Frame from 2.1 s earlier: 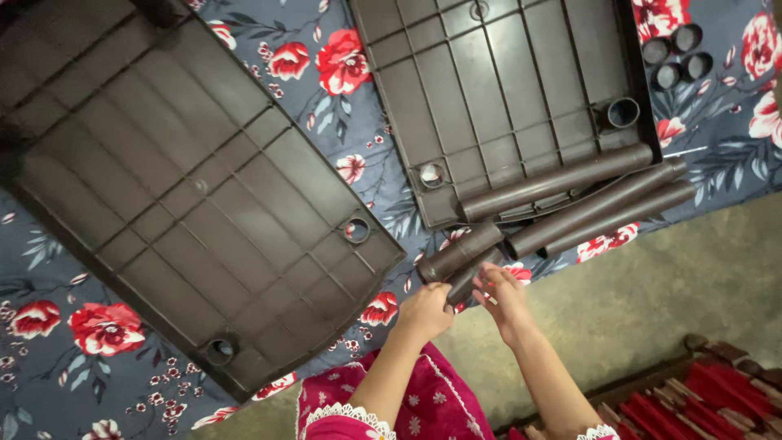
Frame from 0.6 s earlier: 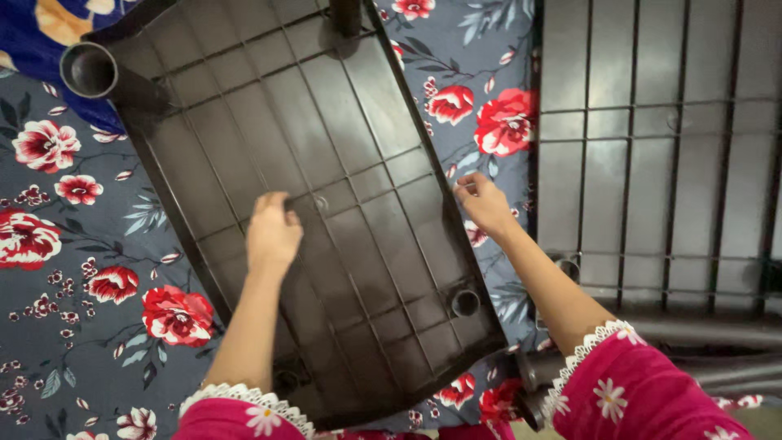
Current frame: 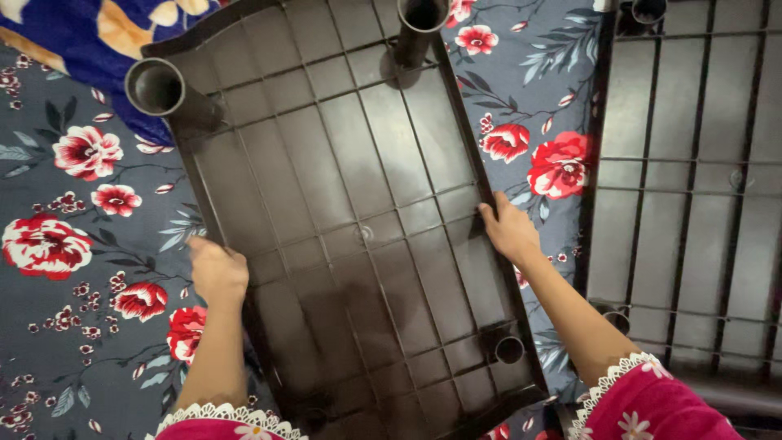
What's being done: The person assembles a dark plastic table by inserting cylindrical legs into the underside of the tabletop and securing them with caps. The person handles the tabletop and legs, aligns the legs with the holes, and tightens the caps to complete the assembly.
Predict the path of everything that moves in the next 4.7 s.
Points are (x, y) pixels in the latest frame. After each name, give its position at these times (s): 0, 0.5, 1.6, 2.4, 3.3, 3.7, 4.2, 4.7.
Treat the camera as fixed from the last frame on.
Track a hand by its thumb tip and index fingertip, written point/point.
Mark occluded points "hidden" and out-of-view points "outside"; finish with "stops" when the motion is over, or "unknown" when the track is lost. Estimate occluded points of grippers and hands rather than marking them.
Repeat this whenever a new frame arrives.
dark plastic tabletop panel: (364, 232) (355, 222) (313, 222) (331, 234) (327, 263) (333, 270) (349, 294) (343, 287)
short dark flanged table leg: (415, 34) (498, 45) (526, 207) (539, 213) (493, 283) (499, 287) (507, 286) (502, 268)
short dark flanged table leg: (174, 98) (221, 5) (363, 30) (363, 30) (363, 30) (363, 30) (405, 94) (408, 88)
left hand: (229, 247)/(196, 242) (213, 201)/(189, 182) (369, 176)/(359, 130) (526, 237)/(557, 203) (515, 290)/(496, 269) (505, 313)/(527, 286) (549, 301)/(530, 272) (544, 264)/(503, 244)
right hand: (481, 205)/(495, 199) (479, 241)/(487, 236) (514, 244)/(510, 240) (516, 236)/(539, 202) (507, 289)/(510, 278) (512, 291)/(511, 276) (538, 313)/(551, 301) (537, 301)/(553, 285)

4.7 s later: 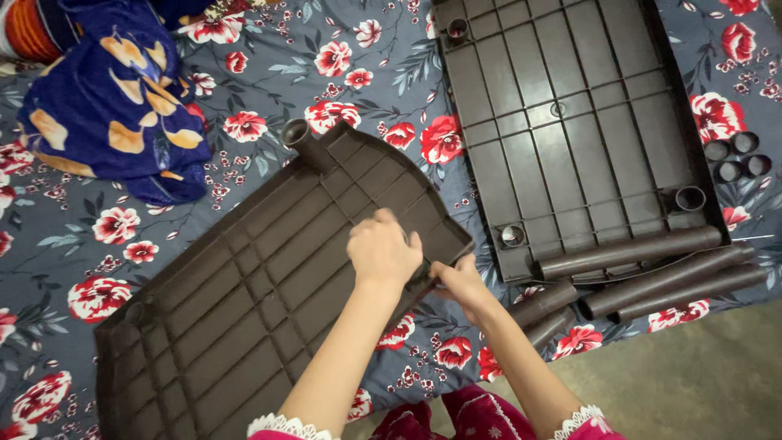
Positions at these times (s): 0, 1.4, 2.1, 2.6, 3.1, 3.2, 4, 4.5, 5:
dark plastic tabletop panel: (271, 299) (322, 310) (317, 312) (269, 344) (220, 348) (216, 342) (188, 357) (184, 358) (191, 350)
short dark flanged table leg: (403, 254) (458, 239) (454, 239) (454, 227) (452, 201) (453, 200) (447, 246) (443, 242) (441, 246)
short dark flanged table leg: (307, 144) (393, 186) (388, 179) (405, 203) (406, 207) (407, 205) (417, 256) (412, 255) (409, 253)
left hand: (413, 236)/(379, 230) (440, 257)/(454, 243) (467, 255)/(507, 226) (468, 249)/(420, 188) (472, 255)/(440, 266) (470, 255)/(439, 264) (451, 313)/(420, 330) (448, 305)/(419, 327) (440, 281)/(417, 303)
right hand: (431, 269)/(447, 256) (502, 262)/(534, 272) (512, 264)/(554, 245) (507, 262)/(558, 263) (497, 232)/(530, 194) (499, 243)/(499, 226) (414, 243)/(473, 204) (433, 248)/(438, 209) (407, 237)/(468, 196)

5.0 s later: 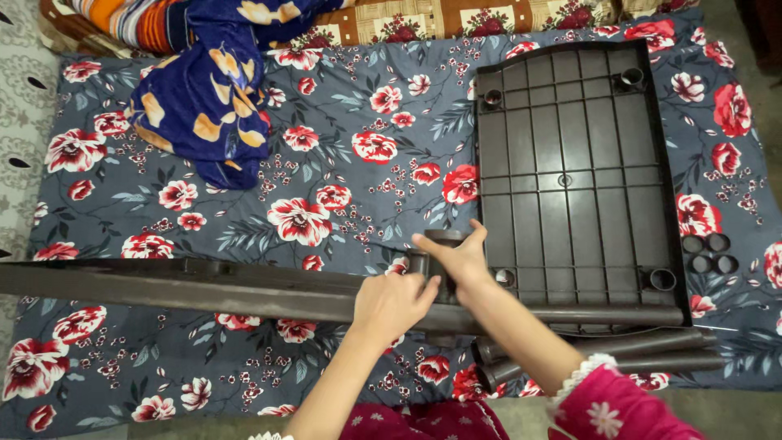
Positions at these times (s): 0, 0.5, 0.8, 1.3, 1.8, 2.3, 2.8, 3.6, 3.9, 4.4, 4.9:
short dark flanged table leg: (445, 260) (446, 252) (448, 251) (444, 251) (444, 247) (450, 246) (450, 244) (446, 239) stops
left hand: (435, 280)/(413, 295) (458, 279)/(447, 260) (458, 281)/(425, 268) (457, 275)/(428, 263) (452, 259)/(441, 260) (463, 264)/(430, 247) (457, 271)/(415, 230) (456, 263)/(408, 205) (461, 256)/(403, 219) (465, 265)/(402, 208) (466, 264)/(409, 201)
right hand: (416, 242)/(474, 221) (436, 248)/(445, 218) (432, 241)/(425, 232) (429, 238)/(461, 215) (435, 228)/(456, 209) (441, 234)/(440, 220) (430, 228)/(470, 218) (425, 227)/(470, 205) (434, 231)/(436, 217) (432, 232)/(439, 221) (433, 229)/(454, 217)

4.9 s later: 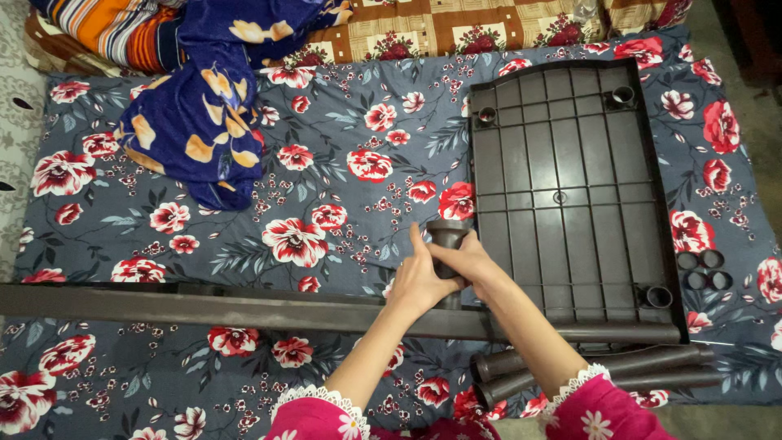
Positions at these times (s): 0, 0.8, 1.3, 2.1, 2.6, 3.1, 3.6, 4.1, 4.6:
left hand: (466, 286)/(406, 222) (458, 272)/(393, 225) (460, 275)/(397, 217) (455, 283)/(394, 224) (461, 283)/(393, 230) (460, 300)/(404, 227) (462, 302)/(402, 235) (468, 302)/(399, 229) (452, 304)/(400, 232)
right hand: (432, 250)/(452, 237) (440, 248)/(428, 235) (433, 253)/(442, 232) (427, 249)/(457, 221) (442, 252)/(433, 243) (429, 249)/(457, 217) (432, 247)/(461, 231) (432, 251)/(450, 212) (423, 244)/(469, 216)

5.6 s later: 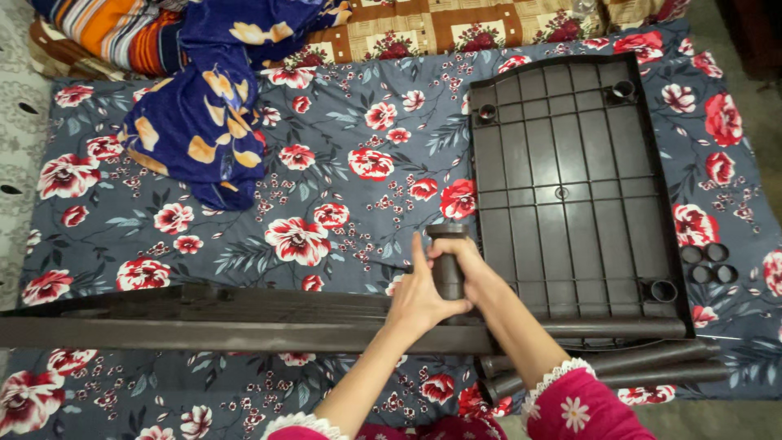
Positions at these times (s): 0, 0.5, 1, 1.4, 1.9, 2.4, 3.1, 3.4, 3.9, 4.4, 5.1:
dark plastic tabletop panel: (238, 328) (240, 327) (243, 329) (242, 335) (247, 333) (243, 333) (387, 339) stops
short dark flanged table leg: (448, 265) (446, 262) (450, 263) (450, 262) (451, 257) (453, 241) (489, 226) (531, 247) (576, 314) (607, 372) (578, 384)
left hand: (468, 306)/(407, 234) (459, 315)/(400, 245) (471, 305)/(407, 244) (473, 311)/(417, 240) (462, 299)/(409, 235) (475, 282)/(407, 225) (484, 277)/(483, 228) (486, 278)/(490, 231) (635, 256)/(659, 222) (618, 297)/(629, 283) (576, 374)/(576, 364)
right hand: (434, 252)/(433, 248) (419, 241)/(476, 217) (437, 246)/(430, 241) (434, 241)/(450, 223) (425, 234)/(476, 204) (437, 217)/(438, 211) (501, 211)/(485, 203) (565, 230)/(542, 222) (606, 299)/(576, 273) (647, 365)/(615, 349) (601, 377)/(585, 374)

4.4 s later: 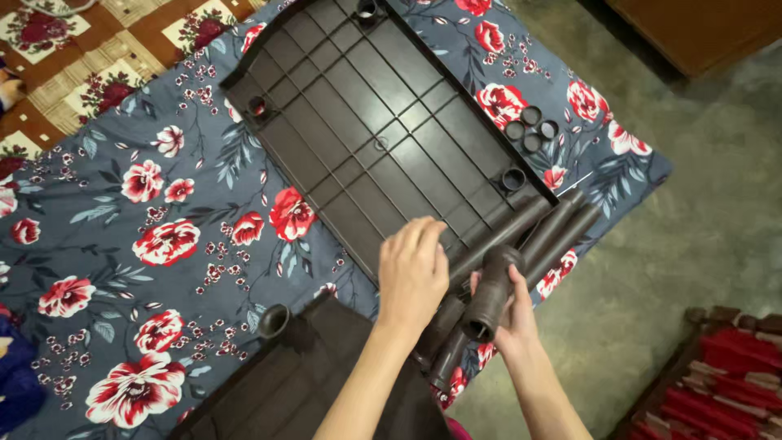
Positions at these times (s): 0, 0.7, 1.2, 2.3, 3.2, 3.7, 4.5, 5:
dark plastic tabletop panel: (305, 391) (305, 391) (305, 391) (305, 391) (305, 391) (286, 427) outside outside
short dark flanged table leg: (491, 293) (485, 309) (483, 310) (488, 306) stops
short dark flanged table leg: (287, 328) (287, 328) (287, 328) (287, 328) (287, 328) (233, 322) (212, 384) (194, 436)
left hand: (438, 247)/(439, 227) (472, 310)/(470, 299) (477, 322)/(473, 301) (472, 332)/(470, 310) (342, 318)/(346, 299) (274, 322)/(239, 300) (274, 383)/(225, 343) (230, 398)/(197, 356)
right hand: (513, 267)/(487, 266) (497, 290)/(486, 295) (492, 288)/(500, 288) (494, 281)/(523, 285) (395, 293)/(396, 268) (346, 306)/(345, 286) (243, 328)/(246, 348) (248, 355)/(251, 364)

